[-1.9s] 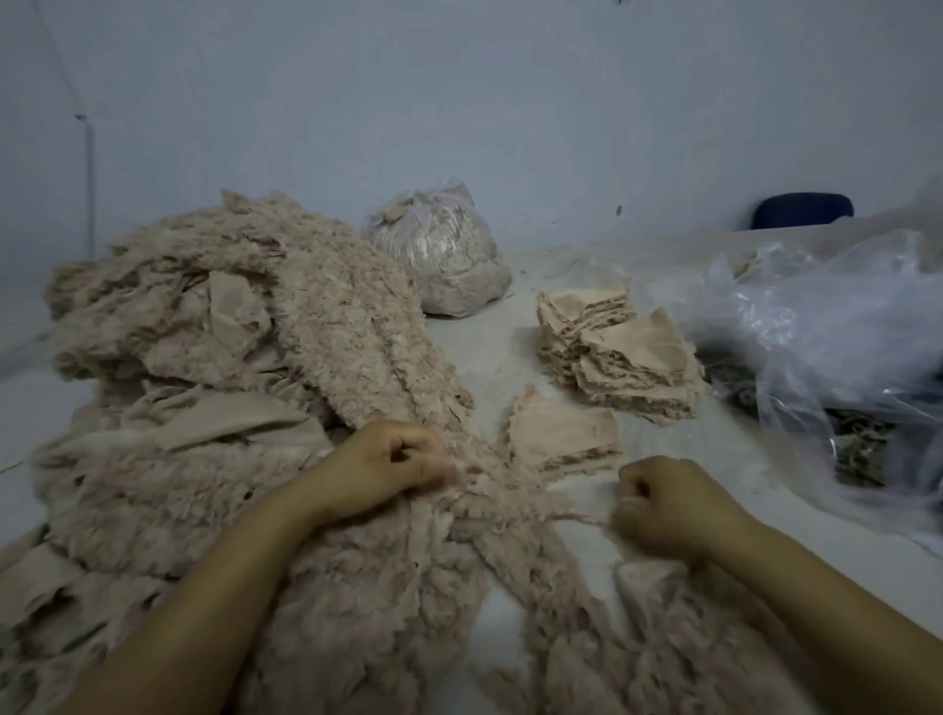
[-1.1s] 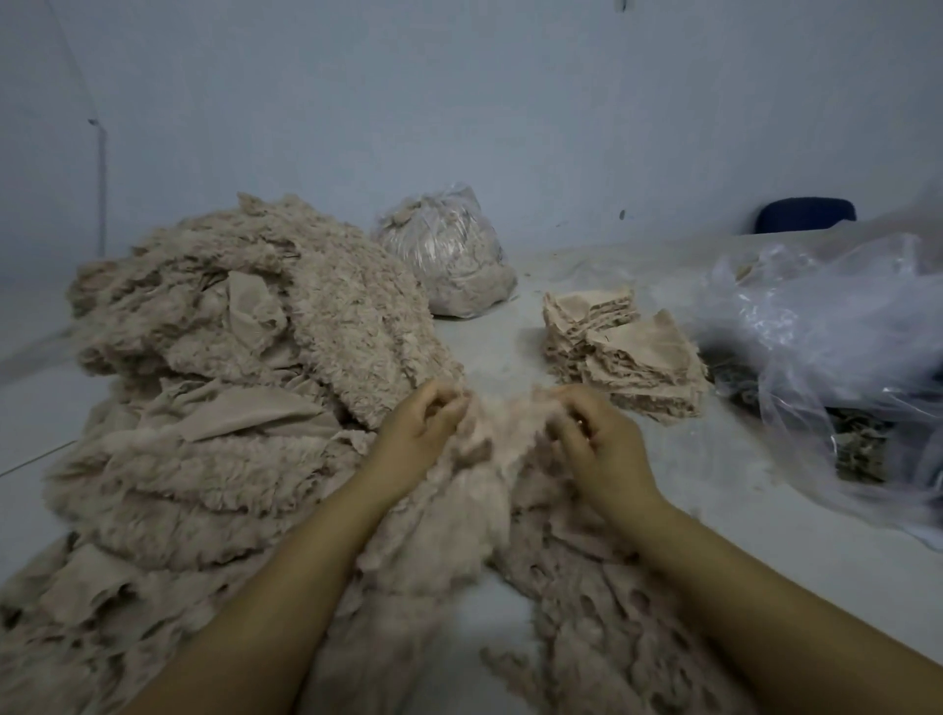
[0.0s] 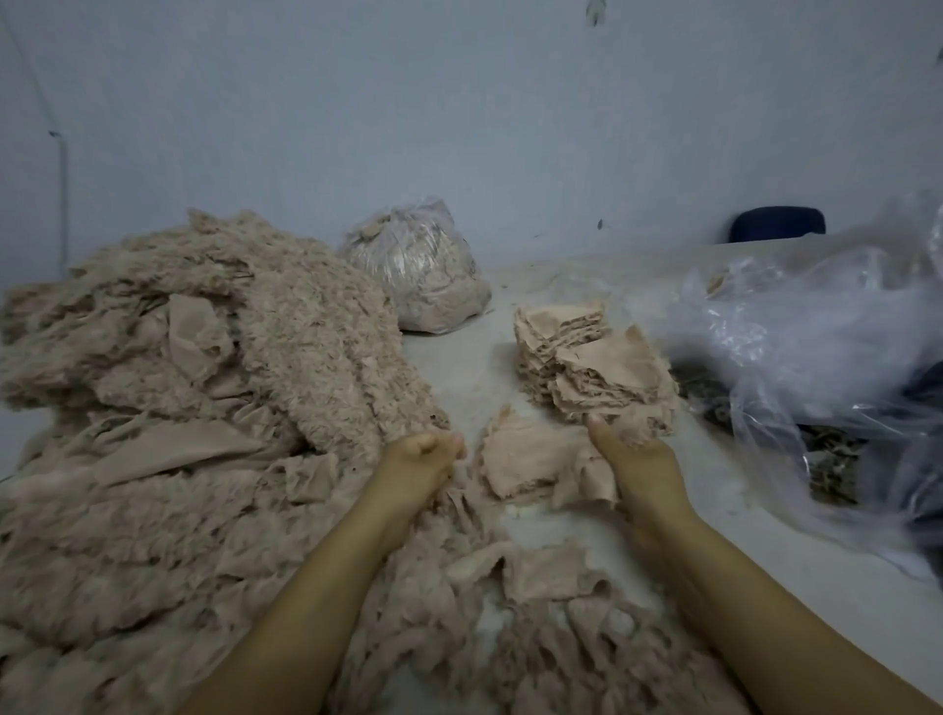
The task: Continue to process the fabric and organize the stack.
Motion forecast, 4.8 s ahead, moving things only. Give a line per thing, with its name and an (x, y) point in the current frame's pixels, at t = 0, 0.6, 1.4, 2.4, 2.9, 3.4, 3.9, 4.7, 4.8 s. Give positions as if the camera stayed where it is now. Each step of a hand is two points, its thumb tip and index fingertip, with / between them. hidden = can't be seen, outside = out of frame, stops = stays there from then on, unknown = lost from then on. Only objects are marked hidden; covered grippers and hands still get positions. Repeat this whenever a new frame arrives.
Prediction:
beige faux fur sheet: (427, 582) (427, 582) (427, 582) (427, 582) (375, 637) (344, 630) (391, 621) (327, 497) (327, 497)
beige fabric piece: (586, 472) (524, 445) (490, 458) (514, 453) (525, 460) (525, 460) hidden hidden hidden
beige fabric piece: hidden hidden hidden hidden hidden (446, 516) (505, 473) (530, 423) (529, 428)
left hand: (466, 429)/(470, 457) (517, 417)/(517, 432) (477, 399)/(497, 412) (489, 435)/(487, 448) (377, 616)/(398, 577) (396, 488)/(393, 484) (502, 490)/(464, 506) (487, 370)/(489, 413) (483, 369)/(489, 416)
right hand: (587, 414)/(577, 444) (512, 458)/(535, 473) (579, 412)/(560, 463) (535, 424)/(544, 429) (531, 572)/(547, 577) (483, 490)/(492, 521) (501, 443)/(495, 475) (551, 390)/(585, 428) (551, 390)/(592, 421)

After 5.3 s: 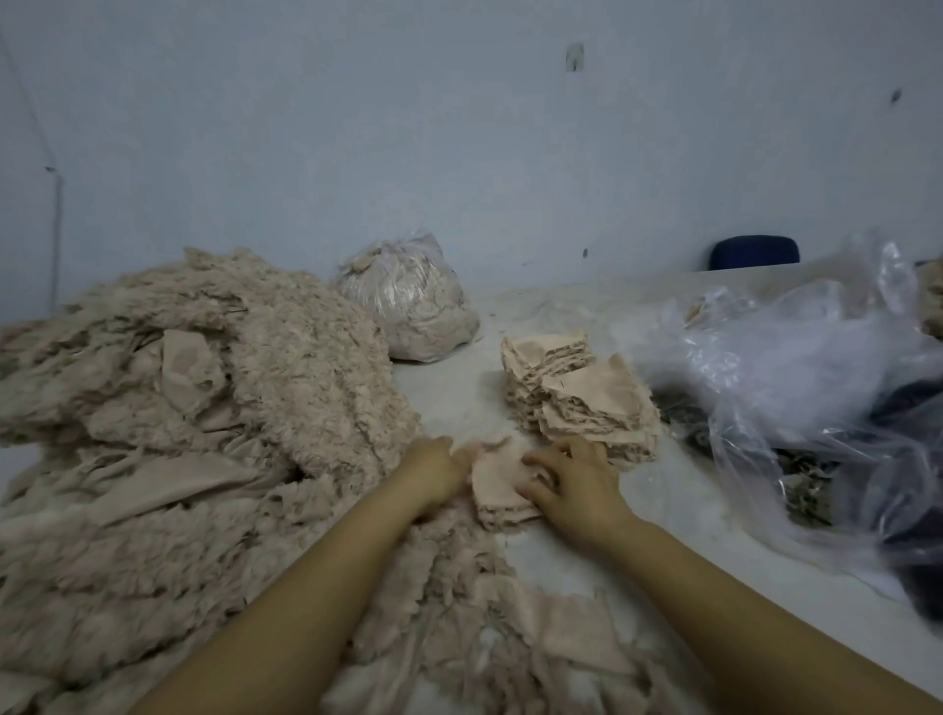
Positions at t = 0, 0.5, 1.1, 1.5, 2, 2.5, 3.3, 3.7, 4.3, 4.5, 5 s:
beige faux fur sheet: (287, 531) (288, 714) (338, 680) (366, 643) (289, 525) (289, 525) (289, 525) (289, 525) (289, 525) (398, 555) (352, 372)
beige fabric piece: hidden hidden (476, 550) (477, 513) (489, 499) (488, 468) (506, 488) (490, 471) (475, 460) (442, 436) (497, 429)
left hand: (474, 442)/(452, 445) (387, 582)/(393, 575) (427, 556)/(437, 558) (490, 519)/(491, 500) (486, 470)/(450, 470) (481, 430)/(467, 434) (480, 470)/(477, 459) (477, 424)/(483, 436) (460, 403)/(463, 415) (431, 384)/(435, 399) (468, 427)/(466, 395)
right hand: (521, 477)/(523, 455) outside/(343, 687) (508, 488)/(502, 521) (471, 546)/(487, 480) (493, 491)/(511, 499) (479, 489)/(495, 454) (545, 452)/(538, 449) (523, 391)/(499, 431) (468, 454)/(481, 483) (489, 507)/(502, 551) (530, 403)/(538, 422)

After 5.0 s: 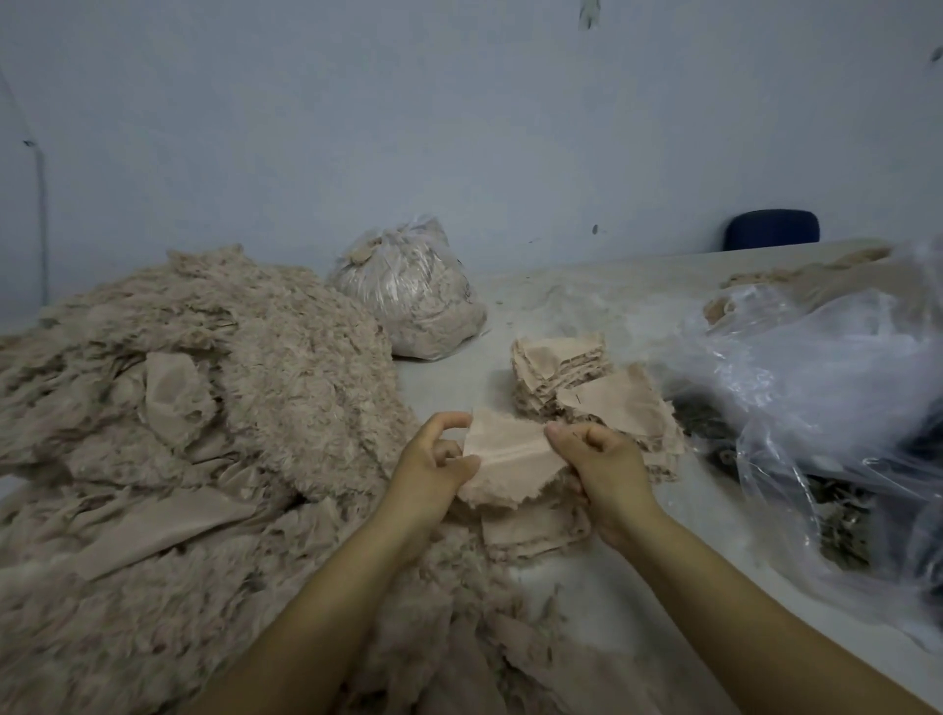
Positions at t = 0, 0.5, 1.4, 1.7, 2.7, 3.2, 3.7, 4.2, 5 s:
beige faux fur sheet: (302, 545) (302, 545) (302, 545) (302, 545) (302, 545) (302, 545) (302, 545) (362, 639) (341, 585)
small stack of beige fabric pieces: (536, 538) (543, 538) (569, 418) (556, 328) (541, 363) (550, 364) (553, 374) (571, 391) hidden
beige fabric piece: (510, 458) (521, 502) (559, 380) (549, 303) (536, 343) (547, 350) (551, 355) (570, 365) (570, 365)
left hand: (479, 456)/(476, 421) (510, 483)/(474, 467) (540, 376)/(506, 349) (526, 302)/(503, 296) (532, 334)/(519, 349) (546, 355)/(560, 359) (533, 345)/(548, 350) (443, 576)/(458, 548) (508, 545)/(501, 487)
right hand: (546, 430)/(555, 453) (545, 473)/(580, 462) (588, 361)/(600, 351) (579, 281)/(580, 278) (539, 341)/(541, 333) (554, 367)/(560, 358) (561, 352)/(561, 333) (473, 634)/(468, 596) (542, 494)/(540, 519)

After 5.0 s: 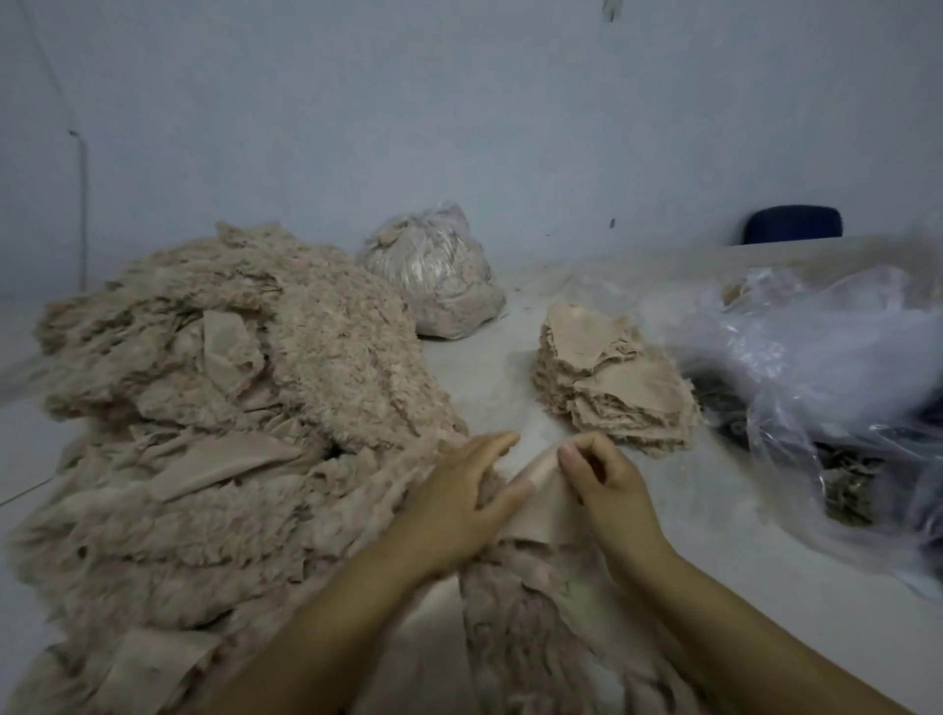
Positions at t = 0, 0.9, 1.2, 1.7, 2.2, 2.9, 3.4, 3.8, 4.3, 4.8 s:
beige faux fur sheet: (324, 545) (324, 545) (324, 545) (324, 545) (324, 545) (349, 606) (388, 599) (413, 582) (382, 501) (382, 501)
beige fabric piece: (545, 501) (551, 507) (569, 494) (603, 495) (608, 491) (606, 482) stops
beige fabric piece: hidden hidden hidden hidden hidden (412, 679) (529, 520) (579, 491) (575, 480) (589, 400)
left hand: (529, 486)/(523, 439) (560, 454)/(554, 461) (531, 438)/(518, 445) (553, 475)/(544, 486) (577, 523)/(523, 529) (440, 574)/(440, 543) (465, 488)/(449, 511) (533, 504)/(502, 527) (553, 419)/(557, 439) (576, 358)/(586, 383)
right hand: (560, 445)/(559, 466) (554, 470)/(546, 473) (588, 458)/(613, 483) (624, 442)/(625, 462) (617, 435)/(616, 463) (484, 557)/(503, 569) (552, 450)/(551, 478) (598, 420)/(594, 438) (588, 431)/(587, 449) (656, 396)/(630, 424)

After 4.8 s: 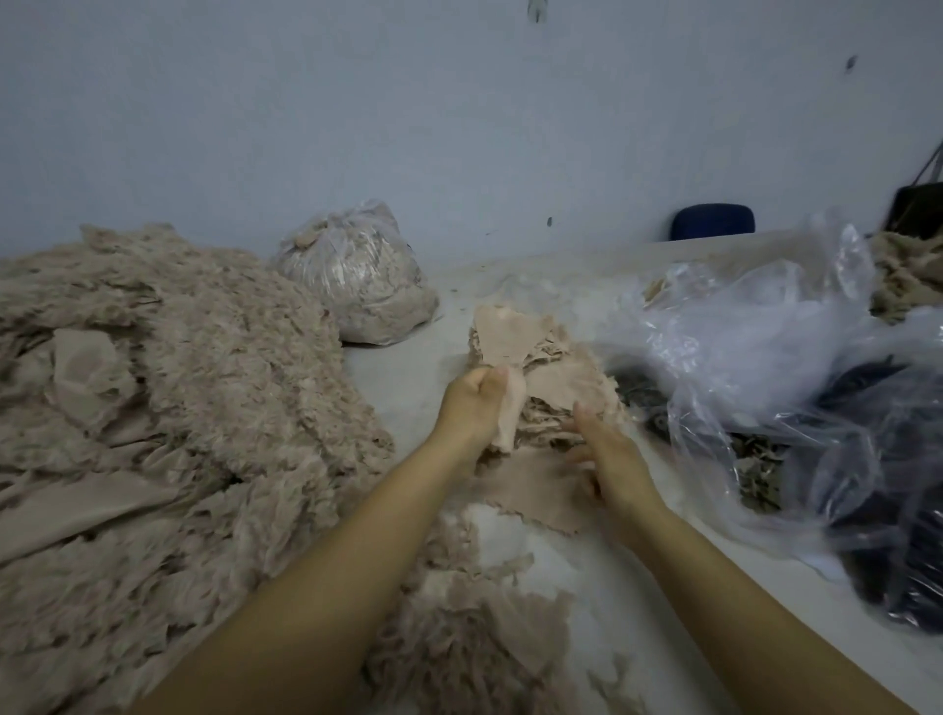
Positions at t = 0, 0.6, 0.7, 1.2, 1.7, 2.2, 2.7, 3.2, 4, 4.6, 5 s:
beige faux fur sheet: (273, 531) (273, 531) (273, 531) (283, 638) (311, 654) (354, 625) (384, 615) (394, 618) (405, 612) (393, 605) (385, 600)
beige fabric piece: (507, 408) (531, 488) (522, 492) (511, 504) (511, 504) (511, 504) (511, 504) (511, 504) (511, 504) (511, 504) hidden
beige fabric piece: hidden hidden hidden hidden (424, 555) (485, 519) (440, 517) (449, 504) (446, 491) (437, 469) (451, 469)
left hand: (496, 363)/(508, 388) (505, 448)/(485, 467) (500, 453)/(479, 473) (404, 517)/(401, 531) (389, 558)/(370, 548) (467, 521)/(457, 476) (476, 435)/(466, 459) (484, 410)/(488, 421) (474, 420)/(474, 432) (480, 392)/(482, 390) (460, 380)/(446, 406)
right hand: (577, 398)/(554, 428) (555, 471)/(567, 489) (552, 471)/(562, 481) (339, 676)/(303, 620) (484, 506)/(464, 519) (521, 456)/(532, 438) (513, 580)/(514, 576) (470, 588)/(474, 592) (471, 532)/(466, 538) (465, 583)/(455, 581) (523, 466)/(522, 500)

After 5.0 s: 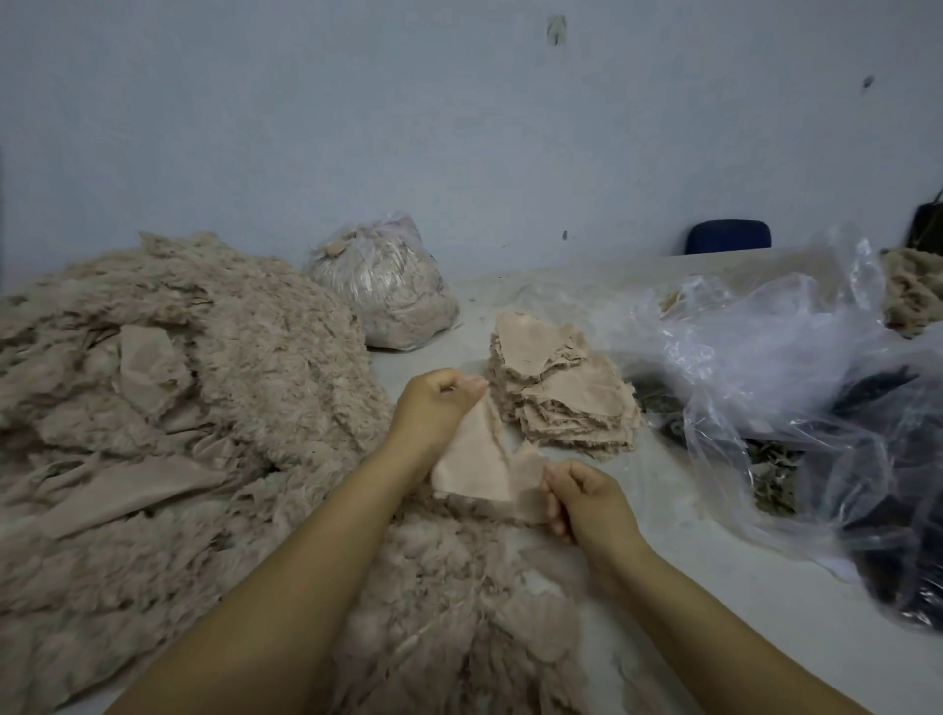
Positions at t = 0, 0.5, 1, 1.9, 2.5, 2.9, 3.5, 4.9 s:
beige faux fur sheet: (413, 590) (413, 590) (413, 590) (336, 632) (335, 629) (377, 630) stops
beige fabric piece: (479, 461) (499, 469) (496, 448) (529, 485) (529, 485) hidden hidden hidden
beige fabric piece: hidden hidden hidden (443, 578) (411, 544) (511, 574) (502, 525) (491, 456)
left hand: (487, 380)/(473, 403) (480, 405)/(470, 415) (496, 385)/(506, 419) (406, 552)/(425, 550) (429, 489)/(423, 470) (468, 467)/(463, 466) (496, 486)/(490, 489) (468, 460)/(473, 425)
right hand: (545, 462)/(544, 494) (550, 418)/(541, 428) (501, 426)/(498, 439) (485, 535)/(493, 540) (516, 551)/(537, 567) (505, 472)/(507, 502) (515, 470)/(524, 498) (519, 473)/(521, 498)

